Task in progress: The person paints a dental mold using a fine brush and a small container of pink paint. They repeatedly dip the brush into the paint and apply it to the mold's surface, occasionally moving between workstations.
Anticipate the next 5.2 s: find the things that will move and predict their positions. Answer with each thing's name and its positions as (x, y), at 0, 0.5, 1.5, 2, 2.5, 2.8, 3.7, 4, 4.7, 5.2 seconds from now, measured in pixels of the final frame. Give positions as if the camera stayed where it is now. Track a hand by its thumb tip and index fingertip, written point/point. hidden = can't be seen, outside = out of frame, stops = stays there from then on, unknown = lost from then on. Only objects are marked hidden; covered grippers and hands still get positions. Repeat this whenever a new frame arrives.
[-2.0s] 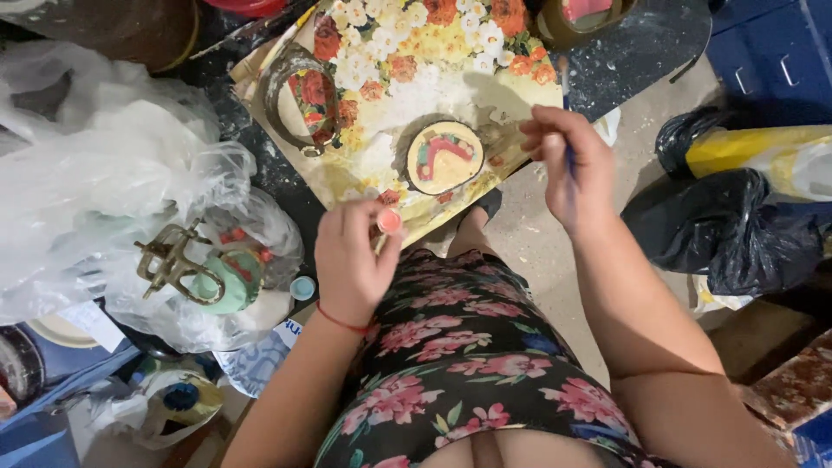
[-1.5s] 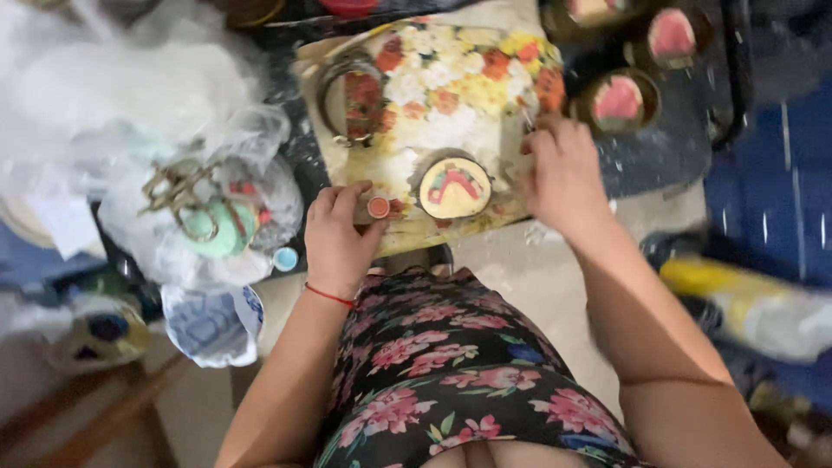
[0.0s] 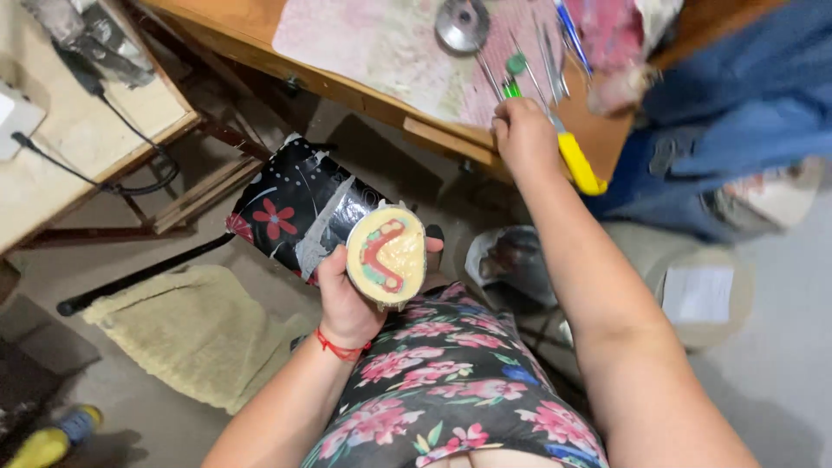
round yellow dental mold in metal flask: (386, 255) (414, 181) (391, 168) (404, 156) (406, 136) (410, 148) (407, 154) (411, 158) (410, 163) (411, 166)
thin metal wax spatula: (490, 78) (493, 70) (498, 53) (520, 60) (514, 56) (511, 53) (507, 51) stops
left hand: (342, 244)/(402, 220) (374, 169)/(419, 143) (364, 144)/(421, 135) (364, 137)/(409, 120) (382, 149)/(391, 97) (385, 174)/(382, 109) (393, 197)/(378, 116) (400, 205)/(382, 126) (400, 209)/(379, 128) (406, 212)/(382, 131)
right hand: (495, 126)/(500, 120) (518, 53)/(518, 37) (463, 55)/(501, 34) (512, 56)/(511, 45) (515, 47)/(509, 37) stops

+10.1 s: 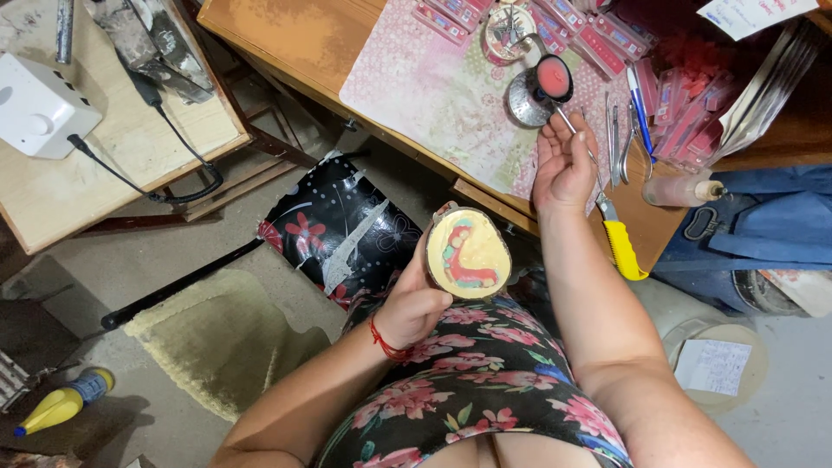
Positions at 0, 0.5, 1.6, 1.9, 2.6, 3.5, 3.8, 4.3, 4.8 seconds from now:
thin metal wax spatula: (568, 124) (569, 126) (581, 117) (580, 117) (585, 113) (604, 140) (584, 232) (563, 245) (563, 241)
right hand: (581, 133)/(575, 117) (581, 132)/(575, 117) (592, 123)/(585, 109) (592, 123)/(586, 109) (599, 121)/(591, 107) (624, 147)/(609, 134) (604, 242)/(581, 228) (565, 256)/(548, 242) (569, 249)/(552, 236)

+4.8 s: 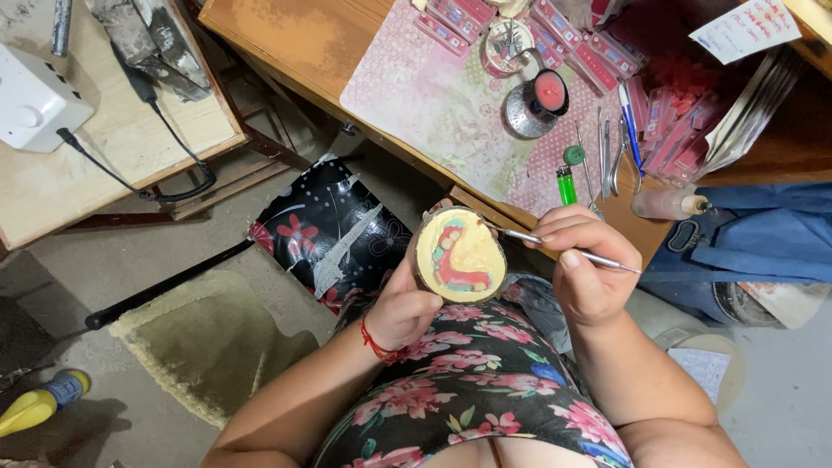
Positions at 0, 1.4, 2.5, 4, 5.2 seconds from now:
round yellow dental mold in metal flask: (460, 255) (453, 261) (491, 300) outside outside
thin metal wax spatula: (562, 248) (553, 163) (546, 187) hidden hidden
left hand: (451, 310)/(445, 206) (440, 305)/(439, 214) (470, 345)/(476, 247) outside outside
right hand: (567, 257)/(550, 244) (556, 161)/(557, 155) (545, 237)/(546, 229) outside outside

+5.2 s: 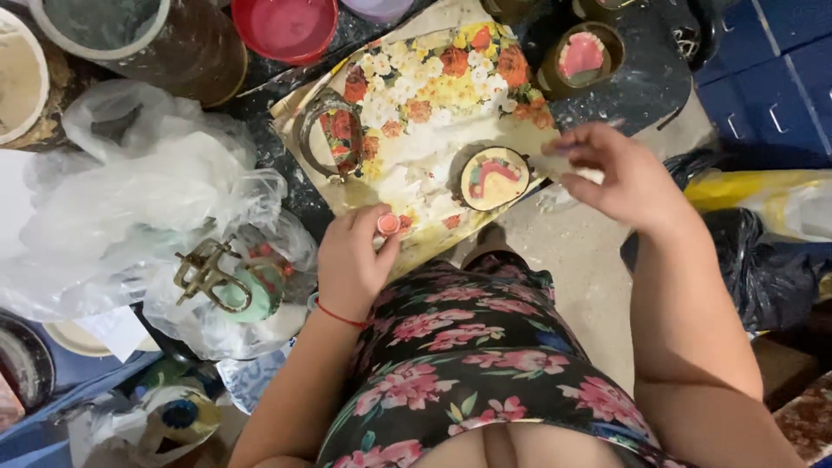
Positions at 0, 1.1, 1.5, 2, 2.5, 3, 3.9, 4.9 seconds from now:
small pink paint bottle: (387, 225) (470, 249) (465, 268) (459, 270) (469, 271) (465, 274) (460, 269) (454, 242)
fine blue paintbrush: (562, 149) (562, 217) (547, 207) (564, 191) (556, 183) (469, 133) (461, 134) (530, 155)
left hand: (399, 237)/(389, 209) (478, 260)/(473, 234) (475, 278)/(470, 252) (470, 280)/(466, 253) (478, 281)/(476, 253) (475, 281)/(472, 254) (471, 278)/(465, 249) (466, 248)/(459, 219)
right hand: (566, 179)/(557, 146) (522, 216)/(511, 208) (522, 205)/(512, 201) (532, 184)/(521, 182) (529, 179)/(523, 183) (457, 152)/(462, 154) (456, 155)/(470, 155) (504, 165)/(496, 162)

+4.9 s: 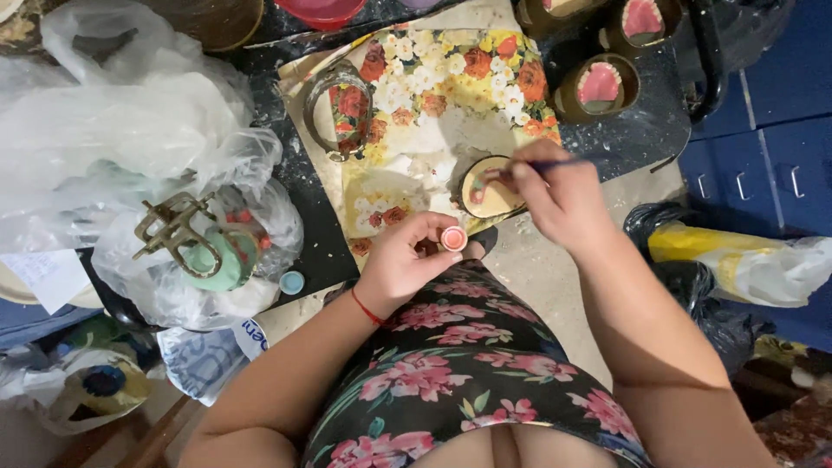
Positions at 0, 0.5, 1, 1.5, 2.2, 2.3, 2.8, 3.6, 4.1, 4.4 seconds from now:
fine blue paintbrush: (542, 166) (507, 119) (514, 97) (580, 133) (555, 271) (557, 258) (564, 125) (544, 147) (549, 139) (582, 148)
left hand: (459, 249)/(457, 219) (452, 259)/(450, 227) (457, 268)/(455, 234) (469, 271)/(467, 237) (471, 253)/(466, 223) (472, 253)/(467, 221) (463, 258)/(458, 226) (473, 266)/(470, 234) stops
right hand: (513, 172)/(505, 168) (485, 145)/(486, 140) (493, 136)/(497, 143) (553, 133)/(544, 143) (511, 259)/(499, 258) (526, 246)/(509, 244) (529, 138)/(523, 137) (530, 152)/(527, 144) (530, 146)/(527, 144) (554, 149)/(546, 157)

